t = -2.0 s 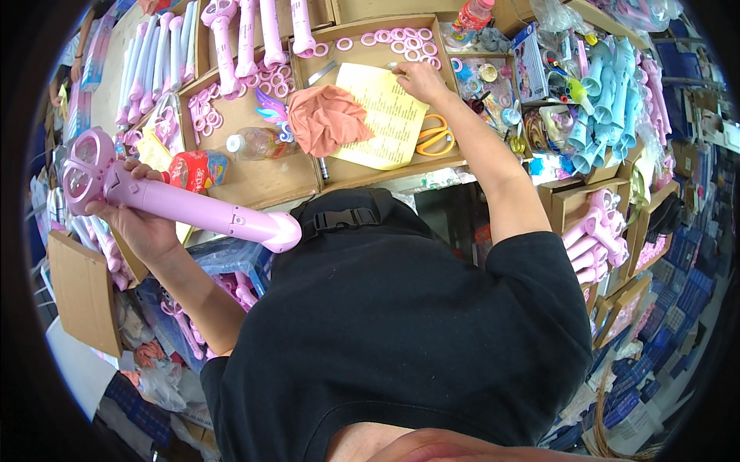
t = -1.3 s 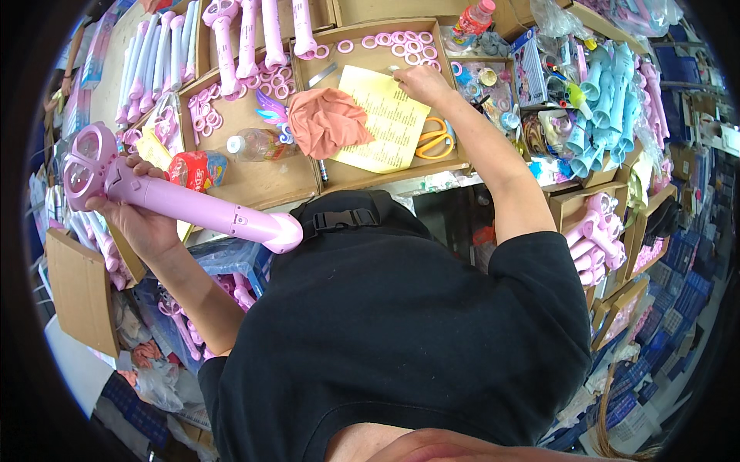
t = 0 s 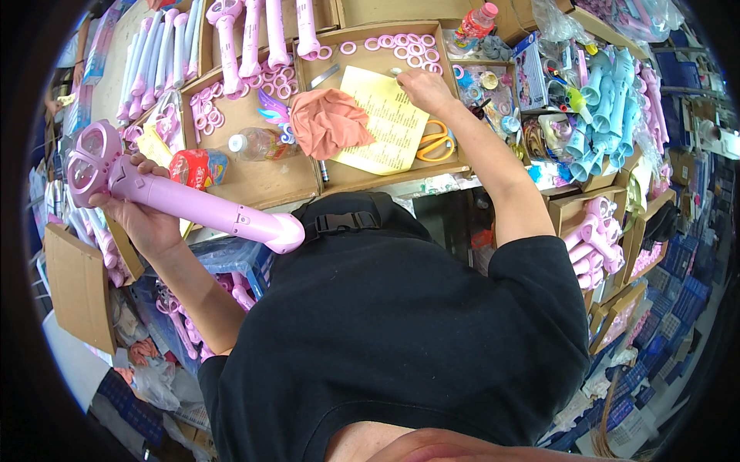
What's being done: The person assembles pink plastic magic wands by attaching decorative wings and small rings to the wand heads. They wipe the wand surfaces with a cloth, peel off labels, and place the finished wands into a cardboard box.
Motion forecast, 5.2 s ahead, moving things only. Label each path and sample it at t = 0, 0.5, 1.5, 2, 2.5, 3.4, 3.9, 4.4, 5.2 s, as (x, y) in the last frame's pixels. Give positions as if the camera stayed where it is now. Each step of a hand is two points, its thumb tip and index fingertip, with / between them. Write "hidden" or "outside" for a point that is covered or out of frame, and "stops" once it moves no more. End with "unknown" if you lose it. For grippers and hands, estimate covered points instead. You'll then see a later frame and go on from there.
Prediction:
pink magic wand: (177, 200) (177, 200) (149, 150) (147, 168) (154, 158) (143, 184) (143, 187) (142, 190) hidden
clear printed label: hidden (407, 101) (279, 106) (212, 124) (225, 136) (204, 155) stops
left hand: (94, 206)/(123, 154) (94, 208)/(123, 155) (100, 186)/(113, 145) (102, 216)/(102, 178) (103, 210)/(107, 173) (103, 234)/(98, 188) (102, 243)/(95, 193) (102, 247)/(94, 194) unknown
right hand: (407, 86)/(405, 84) (411, 104)/(414, 100) (310, 104)/(308, 95) (266, 151)/(278, 126) (259, 141)/(277, 60) (230, 144)/(240, 138) (226, 142)/(237, 133) (224, 143)/(234, 134) unknown

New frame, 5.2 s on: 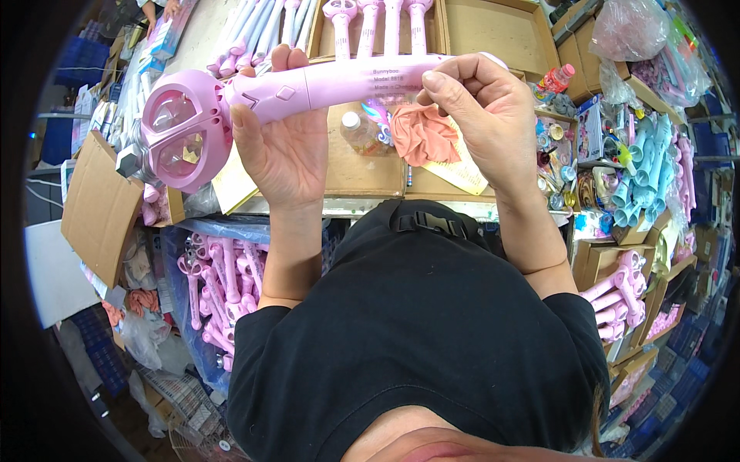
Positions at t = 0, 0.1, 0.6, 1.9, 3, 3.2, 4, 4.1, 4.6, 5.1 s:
pink magic wand: hidden hidden hidden (310, 85) (304, 77) (322, 61) (335, 44) (334, 44) (343, 40) (337, 44)

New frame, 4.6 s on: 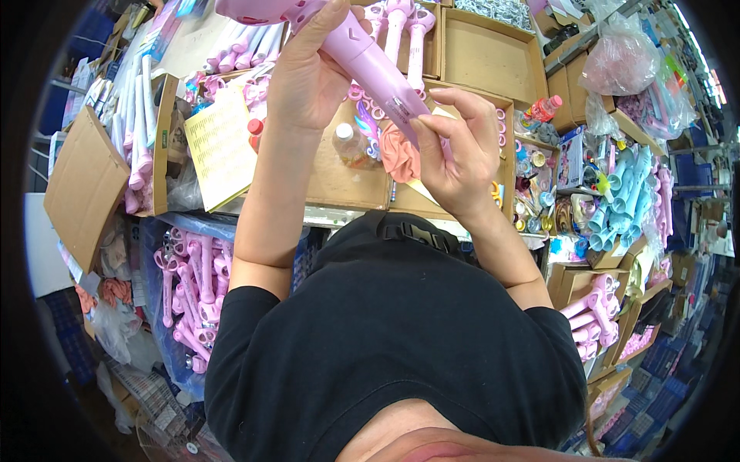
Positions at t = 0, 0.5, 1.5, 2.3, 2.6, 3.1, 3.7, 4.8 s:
pink magic wand: (356, 53) (350, 56) (348, 56) (342, 55) (328, 56) (300, 73) (335, 59) (358, 68)
clear printed label: (402, 106) (402, 98) (401, 94) (399, 95) (391, 100) (382, 109) (382, 106) (395, 111)
left hand: (324, 6)/(340, 2) (313, 5)/outside (309, 6)/outside (294, 8)/(317, 4) (250, 42)/outside (188, 110)/outside (258, 30)/outside (328, 15)/(341, 13)
right hand: (421, 124)/(431, 121) (413, 112)/(424, 109) (405, 107)/(417, 105) (405, 107)/(420, 102) (403, 111)/(426, 90) (367, 125)/(396, 98) (389, 96)/(390, 124) (372, 126)/(403, 122)

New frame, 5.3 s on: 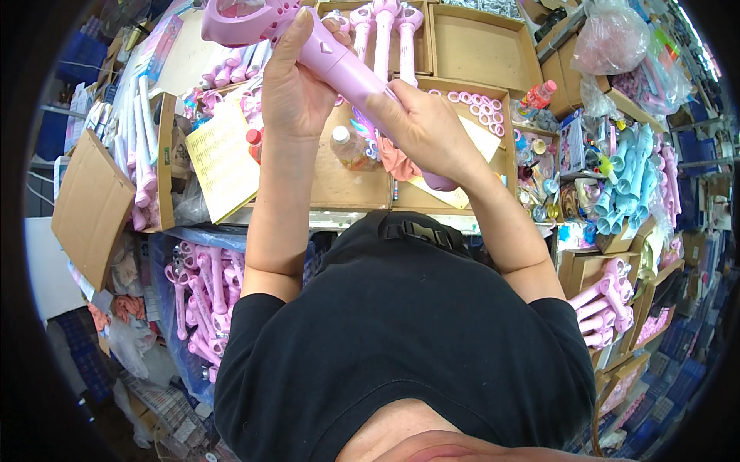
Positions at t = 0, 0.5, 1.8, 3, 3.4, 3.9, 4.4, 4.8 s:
pink magic wand: (338, 67) (341, 73) (353, 76) (429, 60) (426, 64) (492, 36) (524, 40) (526, 49)
left hand: (294, 20)/(312, 13) (304, 19)/(318, 19) (316, 23)/(332, 21) (456, 79)/(430, 60) (455, 66)/(440, 67) (429, 70)/(412, 52) (357, 83)/(348, 75) (355, 85)/(347, 81)
right hand: (361, 110)/(390, 119) (365, 110)/(383, 121) (403, 162)/(414, 122) (414, 158)/(414, 142) (411, 169)/(403, 152) (479, 80)/(479, 84) (542, 66)/(549, 63) (543, 81)/(548, 79)

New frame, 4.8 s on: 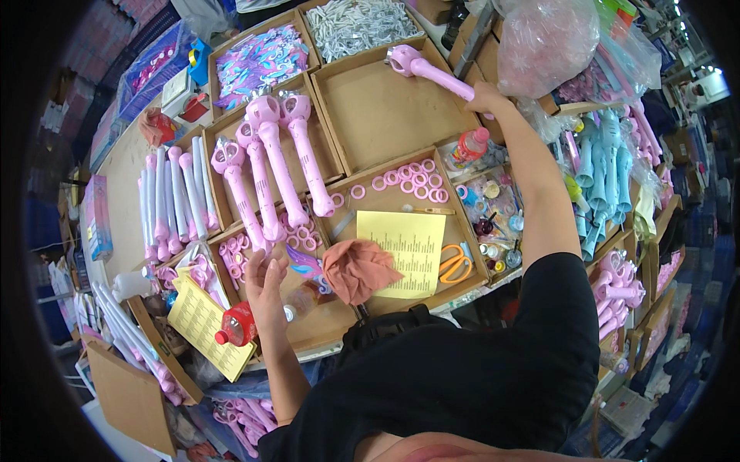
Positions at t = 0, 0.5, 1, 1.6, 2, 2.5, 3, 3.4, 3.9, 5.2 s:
pink magic wand: (437, 76) (431, 77) (432, 78) (437, 86) (438, 96) stops
pink magic wand: hidden hidden hidden hidden hidden hidden (264, 413) (264, 410) (237, 435) (323, 308)
salmon cloth: (358, 270) (358, 270) (358, 270) (358, 270) (358, 270) (341, 270) (370, 267) stops
left hand: (270, 262)/(263, 249) (266, 265)/(260, 254) (263, 269)/(258, 258) (255, 273)/(248, 262) (260, 322)/(249, 304) (313, 398)/(302, 389) (285, 420)/(277, 426) (272, 416)/(262, 412) (235, 439)/(225, 444) (249, 419)/(279, 318)
right hand: (471, 105)/(476, 96) (463, 110)/(469, 98) (459, 121)/(466, 109) (450, 114)/(460, 114) (409, 231)/(410, 210) (347, 271)/(346, 267) (359, 279)/(357, 265) (310, 382)/(301, 376) (309, 449)/(286, 431) (373, 390)/(358, 370)

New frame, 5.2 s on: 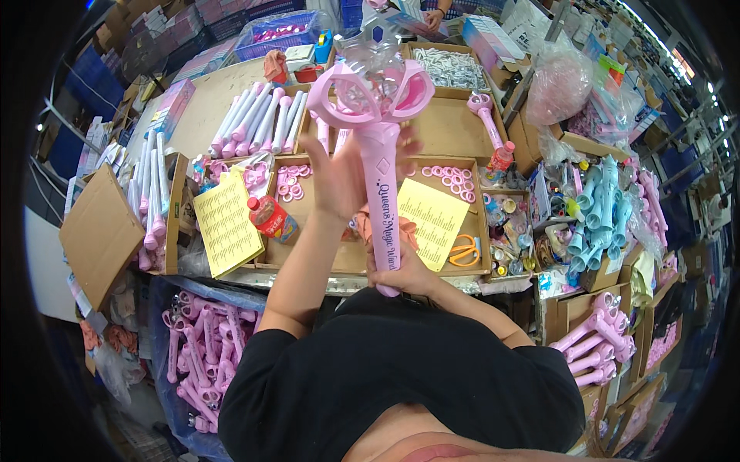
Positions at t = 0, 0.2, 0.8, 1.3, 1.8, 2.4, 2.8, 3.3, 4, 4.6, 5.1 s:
pink magic wand: (379, 167) (359, 167) (355, 148) (342, 160) (394, 183) (383, 174) (361, 161) (358, 170) (365, 154) (334, 169) (289, 200)
salmon cloth: (405, 233) (405, 233) (405, 233) (405, 233) (405, 233) (405, 233) (405, 233) (405, 233) (405, 233) (405, 233) (371, 225)
left hand: (321, 132)/(379, 111) (279, 105)/(359, 85) (325, 138)/(368, 119) (258, 98)/(322, 67) (394, 218)/(393, 158) (409, 199)/(399, 152) (393, 137)/(375, 106) (276, 104)/(354, 91) (362, 144)/(366, 137) (260, 113)/(311, 93) (287, 176)/(291, 173)
right hand: (371, 278)/(369, 252) (366, 270)/(360, 241) (352, 255)/(352, 230) (353, 257)/(350, 234) (376, 225)/(373, 205) (433, 155)/(409, 139) (392, 174)/(415, 133) (363, 249)/(361, 227) (362, 237)/(363, 219) (354, 256)/(350, 219) (372, 209)/(373, 205)

